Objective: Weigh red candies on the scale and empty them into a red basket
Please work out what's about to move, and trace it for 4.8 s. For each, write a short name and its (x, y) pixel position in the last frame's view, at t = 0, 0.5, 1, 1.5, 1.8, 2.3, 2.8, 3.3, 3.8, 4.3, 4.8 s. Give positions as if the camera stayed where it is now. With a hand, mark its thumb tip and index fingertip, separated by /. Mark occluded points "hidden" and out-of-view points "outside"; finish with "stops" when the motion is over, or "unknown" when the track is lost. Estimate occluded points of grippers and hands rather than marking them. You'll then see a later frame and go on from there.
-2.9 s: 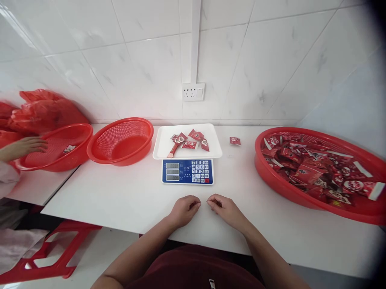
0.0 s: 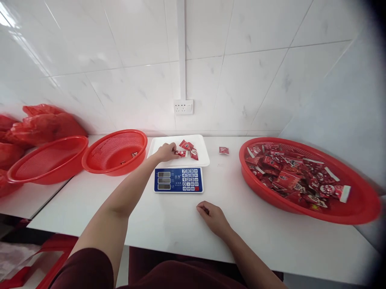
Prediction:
small red candy packet: (180, 153) (174, 148) hidden hidden hidden hidden hidden hidden hidden hidden hidden
pair of red candy packets: (190, 149) (190, 149) (190, 149) (194, 152) (192, 151) (153, 131) hidden hidden hidden hidden hidden
handful of red candy packets: hidden hidden hidden hidden hidden hidden hidden hidden hidden (264, 177) (284, 163)
left hand: (180, 157)/(177, 151) (173, 152)/(174, 147) (147, 146)/(144, 138) (199, 153)/(196, 146) (193, 151)/(192, 147) (154, 134)/(154, 131) (175, 195)/(178, 188) (193, 210)/(196, 211) stops
right hand: (199, 207)/(198, 211) (199, 207)/(198, 212) (198, 207)/(197, 212) (199, 207)/(197, 211) (200, 207)/(197, 211) (199, 207)/(197, 211) (254, 174)/(251, 168) (268, 187)/(258, 175) (265, 189)/(256, 182) (262, 188)/(256, 185) (282, 159)/(286, 159)

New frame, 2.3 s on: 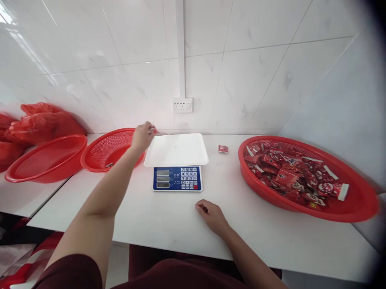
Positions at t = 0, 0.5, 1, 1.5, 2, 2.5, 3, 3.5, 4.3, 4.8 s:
red candy packet: hidden hidden hidden hidden hidden hidden (245, 143) (159, 149) stops
handful of red candy packets: hidden hidden hidden hidden (262, 175) (282, 162) (246, 143) (188, 142) stops
left hand: (153, 132)/(153, 130) (174, 194)/(177, 187) (191, 208)/(195, 209) stops
right hand: (198, 205)/(196, 209) (252, 173)/(250, 167) (267, 185)/(256, 174) (263, 188)/(255, 181) (261, 186)/(254, 183) (281, 158)/(285, 158) (248, 136)/(248, 133) (185, 137)/(185, 137) (192, 138)/(192, 133) (184, 141)/(186, 131)

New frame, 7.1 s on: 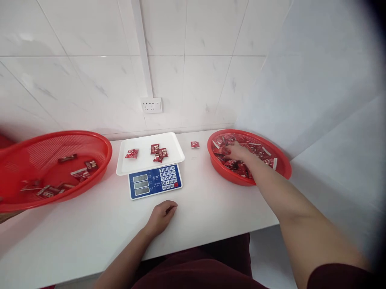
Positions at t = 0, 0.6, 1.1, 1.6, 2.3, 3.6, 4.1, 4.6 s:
red candy packet: (131, 153) (131, 153) (131, 153) (131, 153) (131, 153) hidden hidden (127, 140)
few red candy packets: (226, 149) (202, 137) (165, 141) (168, 146) stops
left hand: (174, 207)/(177, 207) (174, 209)/(178, 208) (174, 210)/(178, 208) (174, 210)/(178, 208) (174, 209)/(178, 208) (146, 158)/(140, 149) (150, 158)/(146, 156) (129, 143)/(126, 146)
right hand: (224, 156)/(225, 149) (198, 140)/(199, 136) (156, 147)/(157, 139) (165, 142)/(167, 132) (188, 191)/(187, 191) (186, 195)/(184, 195) stops

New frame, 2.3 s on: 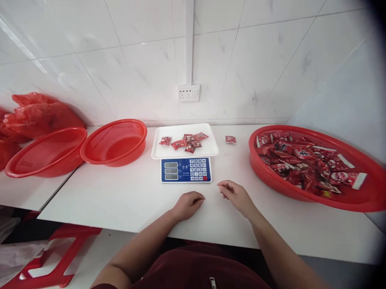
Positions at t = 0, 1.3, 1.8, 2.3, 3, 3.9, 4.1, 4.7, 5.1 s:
red candy packet: (165, 140) hidden hidden (163, 126) hidden hidden hidden hidden hidden
left hand: (202, 201)/(206, 201) (179, 146)/(174, 137) (182, 146)/(179, 144) (166, 129)/(162, 132) (134, 126)/(132, 135) (191, 141)/(193, 141) (186, 138)/(188, 139) (151, 136)/(153, 131) (191, 153)/(205, 147)

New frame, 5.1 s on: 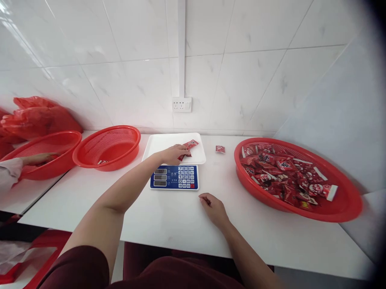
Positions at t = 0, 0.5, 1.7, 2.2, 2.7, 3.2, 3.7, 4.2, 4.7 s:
handful of red candy packets: (184, 154) (155, 138) hidden hidden hidden hidden hidden hidden hidden
few red candy packets: (191, 144) (191, 144) (179, 139) hidden hidden hidden hidden hidden hidden
bunch of red candy packets: hidden hidden hidden hidden (250, 171) (251, 166) (220, 157) (187, 148) (195, 145)
left hand: (179, 161)/(192, 156) (151, 137)/(155, 137) (177, 135)/(181, 140) (136, 151)/(131, 142) (193, 214)/(199, 216) (191, 208)/(194, 209) stops
right hand: (202, 199)/(199, 199) (202, 199)/(199, 199) (202, 199)/(199, 199) (211, 194)/(206, 192) (251, 180)/(245, 170) (254, 171)/(249, 166) unknown

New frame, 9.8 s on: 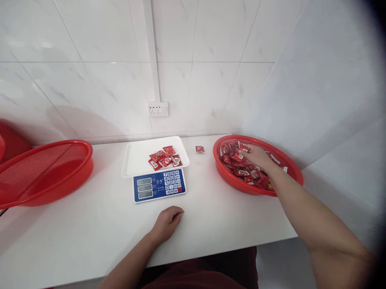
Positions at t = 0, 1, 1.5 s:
right hand: (239, 151)/(240, 151) (171, 170)/(170, 157) (177, 161)/(176, 163)

